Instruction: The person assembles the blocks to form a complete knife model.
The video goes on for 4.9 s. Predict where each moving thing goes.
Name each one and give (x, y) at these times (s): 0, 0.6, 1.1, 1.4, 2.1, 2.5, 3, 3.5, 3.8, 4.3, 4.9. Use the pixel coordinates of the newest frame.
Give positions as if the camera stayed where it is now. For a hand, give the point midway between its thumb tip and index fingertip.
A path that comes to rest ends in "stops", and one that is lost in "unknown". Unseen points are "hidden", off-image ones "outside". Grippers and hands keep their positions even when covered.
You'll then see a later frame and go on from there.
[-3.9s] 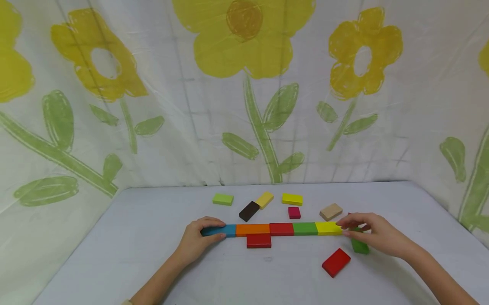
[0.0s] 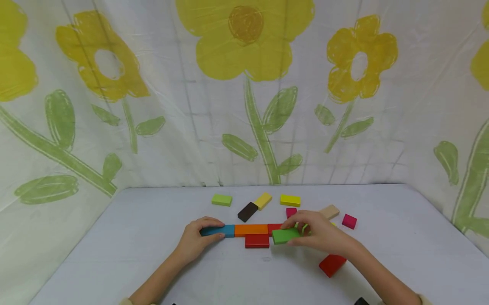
green rectangular block: (287, 236) (267, 237) (259, 244) (257, 249) stops
right hand: (281, 236) (262, 239) (254, 246) (252, 250) (252, 254) (252, 254) (252, 254) (264, 249) (282, 249) (309, 253) (325, 259)

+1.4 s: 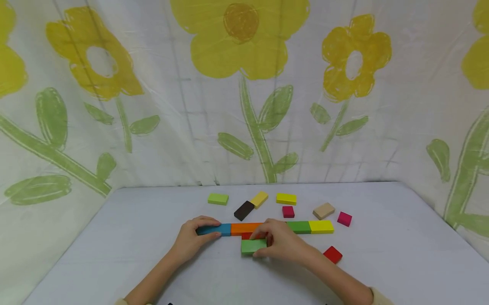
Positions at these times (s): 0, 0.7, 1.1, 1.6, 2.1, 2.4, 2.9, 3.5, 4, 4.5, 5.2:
red rectangular block: (332, 256) (332, 256) (332, 256) (332, 256) (332, 256) (332, 256) (332, 256) (330, 259) (327, 260) (323, 258) (304, 256)
right hand: (248, 249) (248, 253) (248, 253) (248, 252) (260, 248) (278, 247) (305, 251) (321, 257) (324, 258) (321, 256) (300, 256)

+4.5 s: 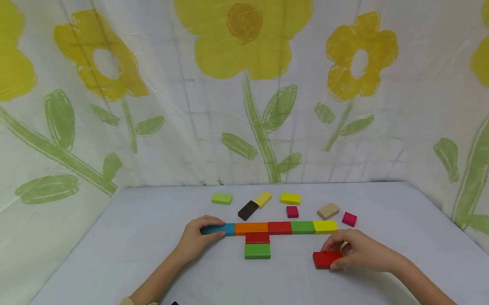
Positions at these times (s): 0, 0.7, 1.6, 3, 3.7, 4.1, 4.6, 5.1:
red rectangular block: (328, 259) (308, 257) (270, 256) (256, 263) stops
right hand: (326, 256) (305, 257) (265, 255) (251, 263) (251, 264) (251, 262) (255, 252) (265, 230)

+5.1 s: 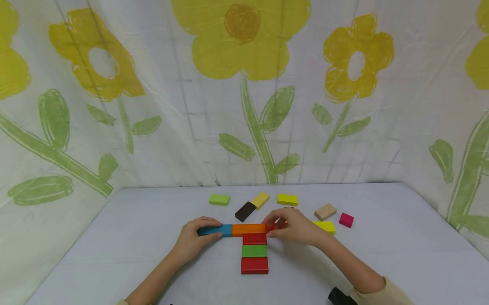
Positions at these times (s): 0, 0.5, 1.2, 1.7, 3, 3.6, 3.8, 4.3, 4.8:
bright yellow rectangular block: (288, 200) (288, 200) (287, 199) (287, 199) (287, 204) (282, 220) (281, 226) (279, 235) (278, 237)
right hand: (262, 231) (271, 206) (280, 198) (281, 199) (280, 205) (275, 221) (274, 228) (271, 236) (270, 240)

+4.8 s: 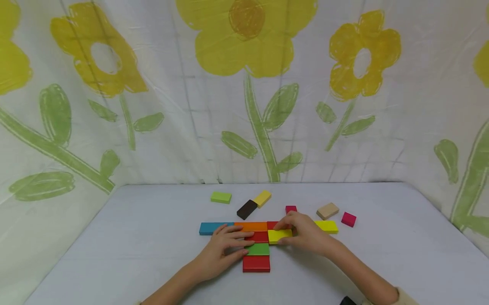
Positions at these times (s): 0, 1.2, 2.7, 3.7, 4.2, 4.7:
right hand: (272, 239) (273, 237) (319, 202) (323, 211) stops

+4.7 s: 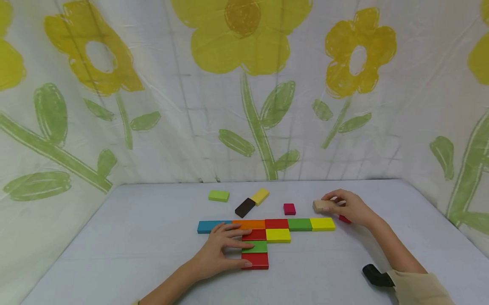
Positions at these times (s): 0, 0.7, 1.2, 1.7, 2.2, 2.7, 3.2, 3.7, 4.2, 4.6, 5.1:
natural wood block: (324, 206) (319, 199) (304, 206) (292, 221) (285, 234) (282, 242) (281, 247) stops
right hand: (320, 206) (315, 199) (300, 206) (287, 221) (279, 234) (276, 243) (274, 248) stops

